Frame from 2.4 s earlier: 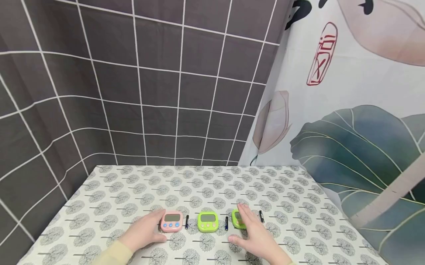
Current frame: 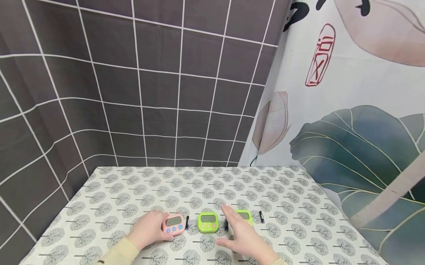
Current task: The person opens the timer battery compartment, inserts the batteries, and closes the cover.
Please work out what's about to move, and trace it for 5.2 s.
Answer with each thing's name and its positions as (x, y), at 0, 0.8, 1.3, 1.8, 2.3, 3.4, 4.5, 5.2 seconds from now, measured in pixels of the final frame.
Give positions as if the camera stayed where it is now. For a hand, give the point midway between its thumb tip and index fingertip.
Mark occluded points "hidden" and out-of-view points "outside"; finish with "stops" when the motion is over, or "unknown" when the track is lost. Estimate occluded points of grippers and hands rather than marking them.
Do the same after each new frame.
right hand: (221, 224) (210, 226) (204, 223) (198, 224) (195, 224) (181, 224) (177, 227) (178, 226)

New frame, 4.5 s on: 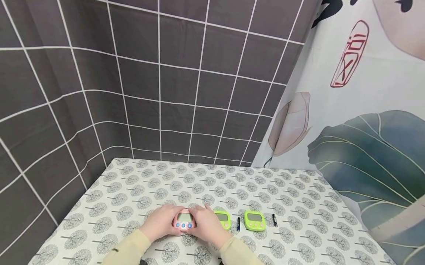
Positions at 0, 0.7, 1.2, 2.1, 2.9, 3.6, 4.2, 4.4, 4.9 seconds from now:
pink digital timer: (184, 220) (185, 220) (189, 216) (195, 216) (197, 217) (196, 217) (198, 213) (199, 213) (196, 216)
left hand: (186, 224) (186, 224) (190, 218) (196, 218) (197, 207) (194, 212) stops
right hand: (189, 223) (190, 222) (194, 213) (203, 214) (204, 213) (203, 214) (202, 217) (201, 218) (196, 223)

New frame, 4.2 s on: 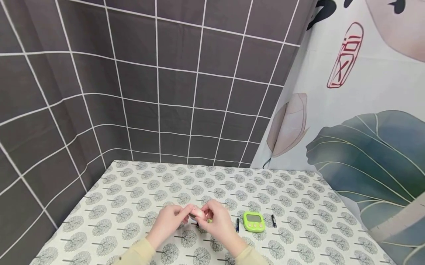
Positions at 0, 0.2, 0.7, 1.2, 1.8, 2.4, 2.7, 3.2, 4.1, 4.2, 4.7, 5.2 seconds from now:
pink digital timer: (197, 213) (197, 214) (195, 217) (194, 216) (193, 215) (194, 215) (194, 216) (194, 219) (195, 223) stops
right hand: (201, 218) (200, 219) (195, 223) (193, 228) (194, 232) (193, 231) (197, 226) (202, 214) (201, 223) stops

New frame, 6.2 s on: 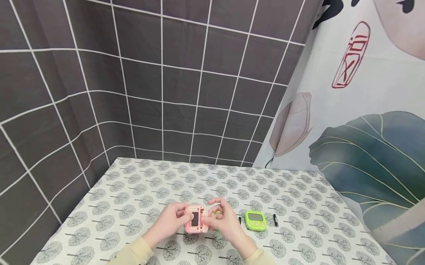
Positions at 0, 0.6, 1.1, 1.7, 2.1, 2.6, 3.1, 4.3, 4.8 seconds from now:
pink battery cover: (205, 221) (206, 221) (206, 227) (205, 248) stops
left hand: (197, 214) (193, 214) (189, 210) (189, 212) (190, 213) stops
right hand: (207, 213) (206, 216) (207, 222) (203, 245) (207, 246) (205, 242) (203, 225) (202, 223) (203, 217)

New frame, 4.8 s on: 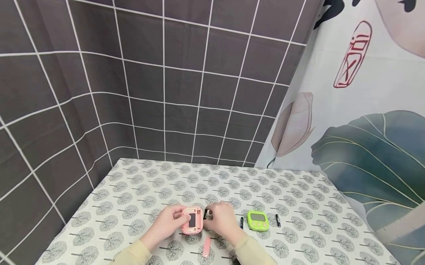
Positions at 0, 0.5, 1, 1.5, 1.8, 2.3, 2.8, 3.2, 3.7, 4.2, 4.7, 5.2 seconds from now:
pink digital timer: (193, 220) (193, 220) (194, 220) (193, 220) (193, 219) (192, 220) (194, 221) (194, 222) (195, 225) (196, 229) stops
black battery: (206, 215) (208, 213) (209, 215) (203, 222) (202, 225) (200, 225) (202, 222) (202, 222) (201, 225) (203, 229) stops
left hand: (193, 215) (194, 215) (194, 215) (194, 214) (194, 214) (194, 215) (196, 216) (196, 216) (198, 221) stops
right hand: (206, 217) (208, 214) (209, 217) (204, 225) (202, 227) (201, 228) (202, 227) (202, 223) (202, 222) (200, 230) stops

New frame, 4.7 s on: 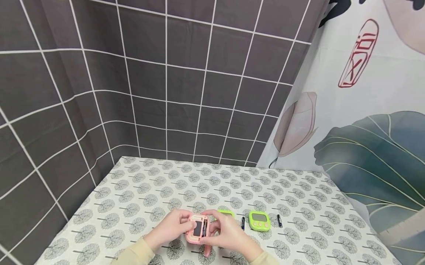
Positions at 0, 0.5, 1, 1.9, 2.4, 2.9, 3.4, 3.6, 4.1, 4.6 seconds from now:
pink battery cover: (207, 249) (207, 249) (207, 249) (207, 249) (207, 245) (209, 245) (209, 246) (209, 246) (209, 247) (210, 234)
right hand: (202, 229) (202, 228) (202, 227) (206, 245) (207, 253) (208, 250) (208, 249) (209, 249) (209, 244) (210, 229)

